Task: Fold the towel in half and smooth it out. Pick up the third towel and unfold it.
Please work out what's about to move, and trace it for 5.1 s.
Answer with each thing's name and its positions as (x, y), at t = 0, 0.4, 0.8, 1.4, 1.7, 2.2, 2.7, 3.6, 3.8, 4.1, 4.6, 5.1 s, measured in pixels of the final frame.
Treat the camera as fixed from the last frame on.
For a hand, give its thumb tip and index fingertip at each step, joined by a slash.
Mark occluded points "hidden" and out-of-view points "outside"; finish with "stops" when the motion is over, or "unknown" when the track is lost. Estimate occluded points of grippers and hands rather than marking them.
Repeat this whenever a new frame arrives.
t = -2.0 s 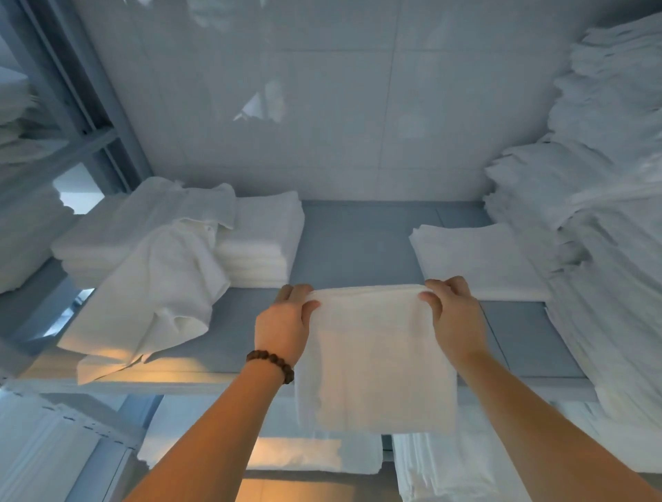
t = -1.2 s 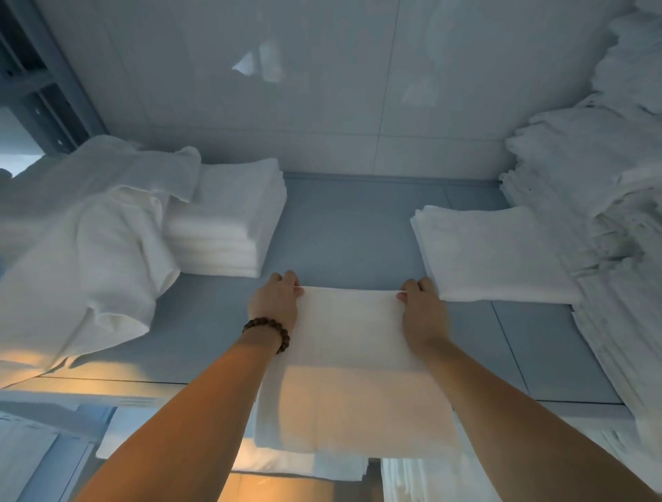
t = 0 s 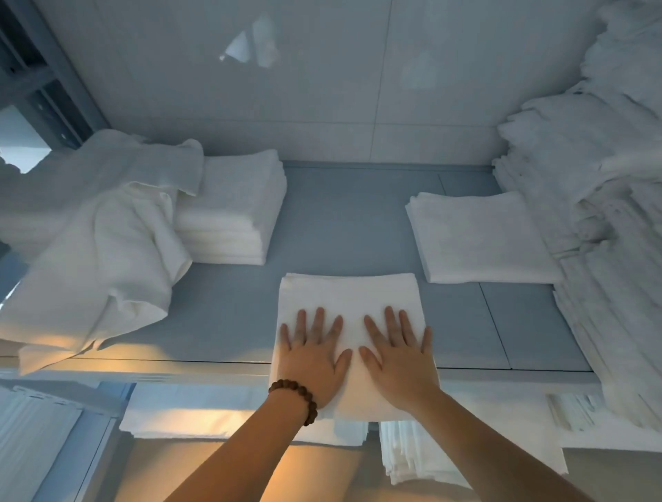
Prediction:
white towel: (353, 345) (351, 313) (353, 312) (348, 316) (351, 316) (354, 295) (448, 241) (465, 245) (463, 245) (466, 237) stops
left hand: (346, 345)/(337, 311) (343, 303)/(335, 275) (342, 319)/(341, 290) (304, 305)/(316, 297) (301, 309)/(303, 293) (307, 274)/(319, 255) (427, 224)/(432, 206) (468, 249)/(453, 229) (457, 245)/(443, 228) (467, 237)/(445, 220) (422, 236)/(392, 215) (255, 307)/(221, 290)
right hand: (364, 345)/(370, 312) (358, 301)/(365, 275) (351, 317)/(354, 288) (384, 304)/(384, 285) (396, 304)/(391, 288) (409, 285)/(398, 276) (525, 230)/(516, 220) (503, 246)/(509, 226) (510, 243)/(516, 225) (512, 233)/(510, 215) (466, 236)/(461, 216) (317, 288)/(313, 263)

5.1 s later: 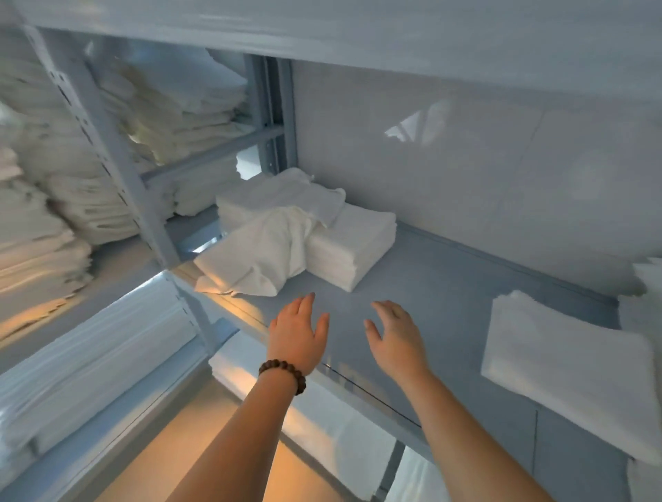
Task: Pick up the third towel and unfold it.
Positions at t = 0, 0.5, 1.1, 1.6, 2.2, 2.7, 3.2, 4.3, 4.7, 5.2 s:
white towel: (272, 234) (272, 234) (272, 234) (272, 234) (267, 233) (268, 217) (320, 235) (446, 347) (432, 347) (409, 343)
left hand: (324, 309)/(310, 291) (186, 307)/(183, 287) (199, 270)/(199, 255) (235, 223)/(231, 207) (233, 214)/(231, 218) (245, 181)/(243, 185) (299, 185)/(295, 189) (438, 294)/(443, 279) (476, 322)/(457, 301) (440, 275)/(454, 273)
right hand: (368, 319)/(375, 302) (241, 314)/(251, 298) (245, 284)/(253, 271) (288, 219)/(291, 211) (296, 213)/(293, 213) (324, 183)/(326, 185) (423, 220)/(428, 217) (548, 338)/(541, 333) (474, 295)/(466, 292) (459, 274)/(453, 266)

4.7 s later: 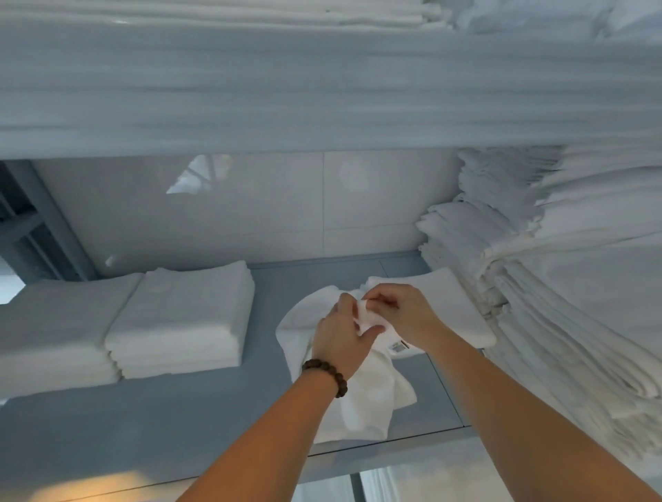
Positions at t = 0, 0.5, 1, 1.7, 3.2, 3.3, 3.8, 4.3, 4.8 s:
white towel: (360, 367) (343, 379) (327, 385) (316, 369) (322, 359) (323, 359) (325, 368) (329, 367) (332, 339)
left hand: (382, 325)/(359, 316) (337, 302)/(346, 295) (303, 311)/(318, 305) (274, 297)/(276, 304) (269, 305)/(281, 299) (265, 306)/(277, 300) (340, 280)/(340, 295) (318, 290)/(331, 287) (273, 282)/(282, 280)
right hand: (368, 304)/(362, 304) (353, 294)/(344, 290) (373, 295)/(371, 301) (411, 283)/(407, 285) (414, 271)/(408, 269) (426, 272)/(418, 271) (353, 301)/(352, 302) (372, 287)/(367, 288) (423, 265)/(417, 269)

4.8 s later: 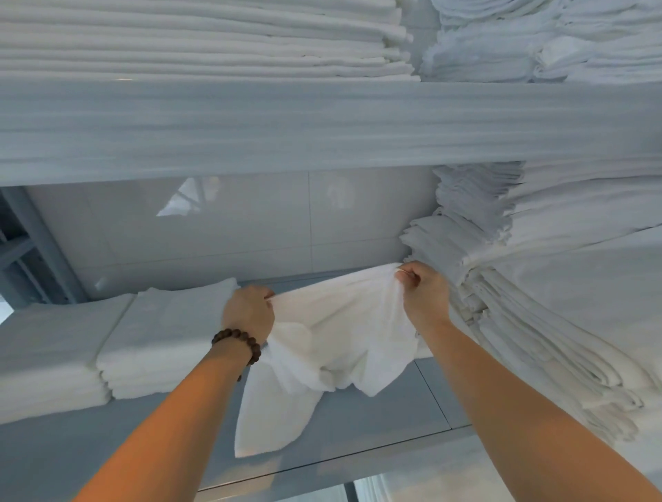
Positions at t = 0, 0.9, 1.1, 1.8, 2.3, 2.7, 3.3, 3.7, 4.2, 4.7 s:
white towel: (321, 347) (317, 357) (317, 358) (314, 366) (311, 371) (294, 371) (265, 401) (220, 440) (176, 470) outside
left hand: (262, 294)/(271, 292) (314, 293)/(318, 289) (312, 301)/(326, 299) (315, 325)/(308, 326) (303, 330)/(301, 330) (238, 321)/(254, 323) (134, 332)/(157, 320) (20, 375)/(58, 355) outside outside
right hand: (402, 272)/(396, 277) (359, 289)/(355, 282) (346, 310)/(335, 294) (328, 296)/(330, 296) (329, 320)/(331, 314) (320, 364)/(333, 364) (361, 421)/(374, 421) (353, 435)/(372, 439) (365, 431)/(369, 423) (413, 367)/(412, 355)

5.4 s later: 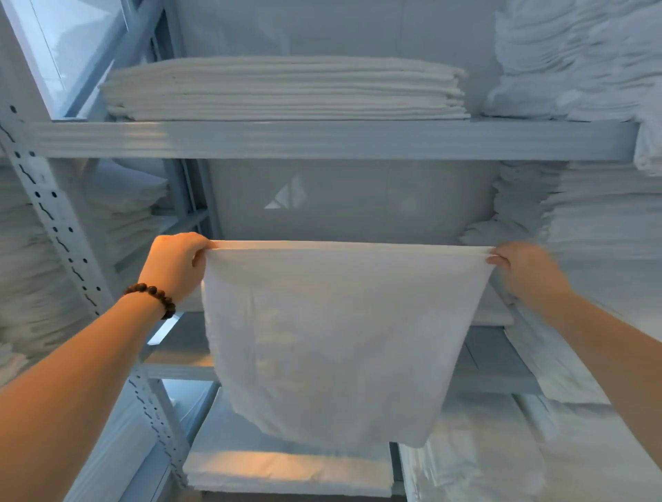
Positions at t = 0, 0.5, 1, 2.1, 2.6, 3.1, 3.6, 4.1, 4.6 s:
white towel: (339, 336) (336, 353) (331, 354) (352, 338) (328, 320) (312, 318) (302, 328) (332, 323) (343, 342)
left hand: (194, 249)/(210, 250) (208, 282)/(220, 282) (232, 295)/(238, 291) (365, 273)/(357, 275) (335, 249)/(336, 248) (304, 242)/(305, 241) (274, 258)/(277, 259) (284, 261)/(287, 261) (301, 280)/(302, 279)
right hand: (491, 261)/(494, 261) (470, 282)/(471, 280) (450, 290)/(446, 292) (358, 262)/(354, 269) (368, 306)/(365, 293) (365, 313)/(359, 301) (368, 299)/(369, 297) (394, 257)/(398, 258) (409, 281)/(414, 279)

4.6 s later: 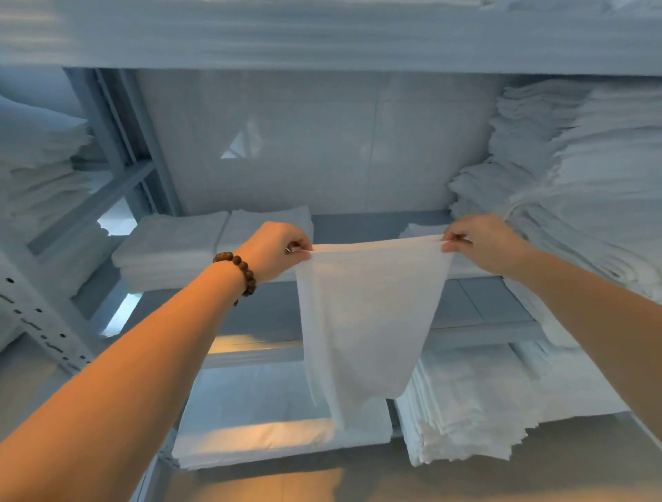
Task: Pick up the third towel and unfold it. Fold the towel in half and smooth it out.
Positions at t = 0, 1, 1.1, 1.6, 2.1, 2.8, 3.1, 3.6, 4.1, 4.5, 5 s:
white towel: (367, 323) (378, 297) (380, 296) (375, 291) (380, 297) (375, 287) (369, 277) (370, 269) stops
left hand: (306, 251)/(307, 250) (341, 227)/(339, 224) (349, 237)/(339, 228) (352, 252)/(335, 236) (376, 279)/(364, 266) (371, 282)/(355, 267) (366, 272)/(352, 258) (365, 311)/(358, 294) (349, 318)/(361, 305) (343, 313)/(362, 298) (330, 311)/(358, 292)
right hand: (443, 243)/(447, 240) (418, 225)/(424, 223) (406, 233)/(416, 227) (384, 246)/(389, 234) (379, 273)/(380, 260) (376, 281)/(384, 265) (371, 270)/(379, 255) (382, 304)/(381, 287) (407, 322)/(406, 300) (428, 321)/(418, 303) (426, 317)/(398, 296)

